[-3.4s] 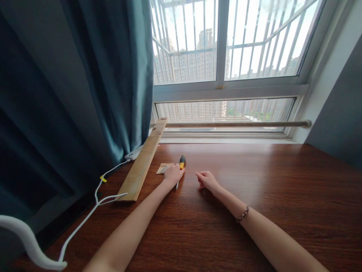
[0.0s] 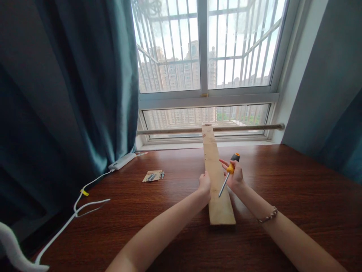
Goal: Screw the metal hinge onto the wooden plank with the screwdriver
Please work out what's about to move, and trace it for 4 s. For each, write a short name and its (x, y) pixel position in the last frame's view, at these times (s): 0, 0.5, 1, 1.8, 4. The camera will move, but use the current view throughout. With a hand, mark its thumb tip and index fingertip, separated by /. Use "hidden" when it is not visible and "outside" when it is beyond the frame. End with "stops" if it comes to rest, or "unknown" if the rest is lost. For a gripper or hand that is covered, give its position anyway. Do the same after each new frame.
yellow and black screwdriver: (230, 171) (231, 170) (233, 166) (196, 210) (195, 205)
right hand: (229, 162)/(222, 160) (230, 162)/(225, 161) (230, 157)/(231, 163) (193, 197)/(196, 180) (161, 169)/(162, 171)

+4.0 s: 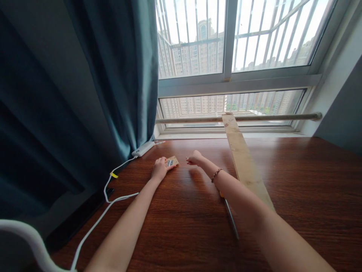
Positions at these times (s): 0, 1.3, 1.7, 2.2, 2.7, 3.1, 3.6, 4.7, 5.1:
small wooden block: (172, 162) (212, 153) (212, 153) (212, 155) (212, 155) (212, 151) (218, 147) (226, 143) (228, 142)
metal hinge: (170, 162) (210, 153) (210, 154) (210, 155) (210, 155) (210, 151) (216, 149) (244, 132) (237, 136)
bunch of dark screws: (188, 162) (264, 169) (266, 172) (268, 172) (268, 169) (269, 169) stops
left hand: (175, 165)/(168, 162) (211, 157)/(203, 157) (212, 158)/(203, 158) (212, 159)/(204, 158) (213, 159)/(204, 158) (213, 154)/(205, 153) (219, 154)/(211, 147) (223, 146)/(220, 145) (224, 147)/(225, 143)
right hand: (184, 157)/(185, 159) (266, 172)/(268, 172) (276, 177)/(273, 175) (267, 165)/(265, 168) (265, 171)/(263, 169) (258, 165)/(255, 164) (214, 150)/(216, 148) (240, 136)/(240, 136) (234, 140)/(234, 140)

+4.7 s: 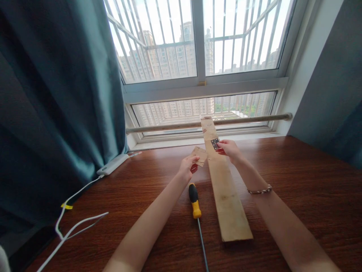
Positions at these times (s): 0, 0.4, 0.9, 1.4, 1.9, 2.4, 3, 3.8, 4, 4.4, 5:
metal hinge: (215, 144) (208, 149) (208, 151) (206, 152) (204, 153) (204, 155) stops
left hand: (200, 157)/(197, 156) (199, 159)/(201, 153) (199, 158)/(201, 151) (201, 158)/(201, 152) (208, 158)/(205, 154) (205, 154)/(203, 154) (206, 158)/(203, 157) stops
right hand: (216, 145)/(216, 146) (210, 150)/(209, 149) (209, 153)/(210, 152) (207, 153)/(211, 152) (205, 153)/(207, 154) (214, 147)/(213, 148) (209, 156)/(213, 155) (212, 152)/(216, 151) (228, 146)/(230, 146) (250, 178)/(251, 176) (250, 177)/(250, 177)

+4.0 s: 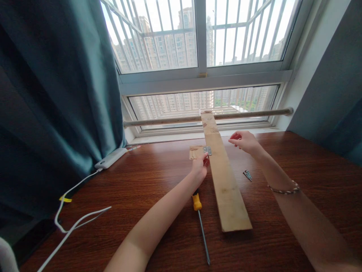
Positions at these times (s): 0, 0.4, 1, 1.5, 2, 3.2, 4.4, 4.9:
dark screw: hidden hidden hidden (242, 165) (243, 166) (210, 148) stops
right hand: (228, 140)/(230, 141) (249, 172)/(250, 170) (249, 171)/(249, 171) (245, 166)/(243, 166) (243, 161)/(241, 162) (211, 144)/(211, 143) (208, 146)/(209, 147) (203, 167)/(206, 168)

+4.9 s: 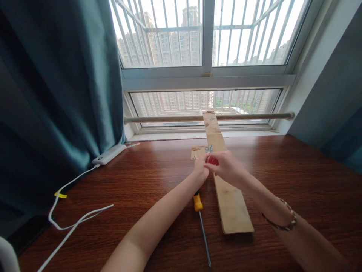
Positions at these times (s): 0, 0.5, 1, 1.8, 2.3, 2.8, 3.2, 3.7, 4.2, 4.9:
yellow and black screwdriver: (199, 209) (198, 209) (229, 178) (236, 132) (233, 133) (232, 133) (232, 133) (237, 136) (259, 141) (255, 161)
right hand: (206, 167)/(210, 168) (195, 207)/(197, 198) (230, 174)/(225, 170) (234, 131)/(235, 130) (225, 134)/(229, 138) (226, 137)/(228, 131) (224, 134)/(229, 136) (228, 133)/(231, 140) (252, 134)/(257, 134) (248, 159)/(252, 158)

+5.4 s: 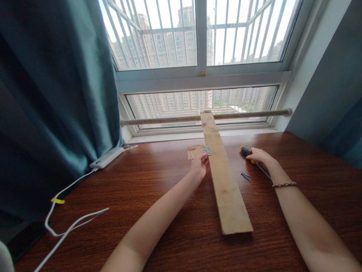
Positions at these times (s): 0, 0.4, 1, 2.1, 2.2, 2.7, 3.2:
dark screw: hidden hidden hidden (243, 161) (239, 154) (208, 145) (206, 148)
right hand: (246, 158)/(250, 156) (246, 159)/(251, 159) (242, 165)/(244, 161) (243, 159)/(242, 160) (240, 152)/(239, 152) (209, 143)/(207, 143) (206, 145)/(203, 146)

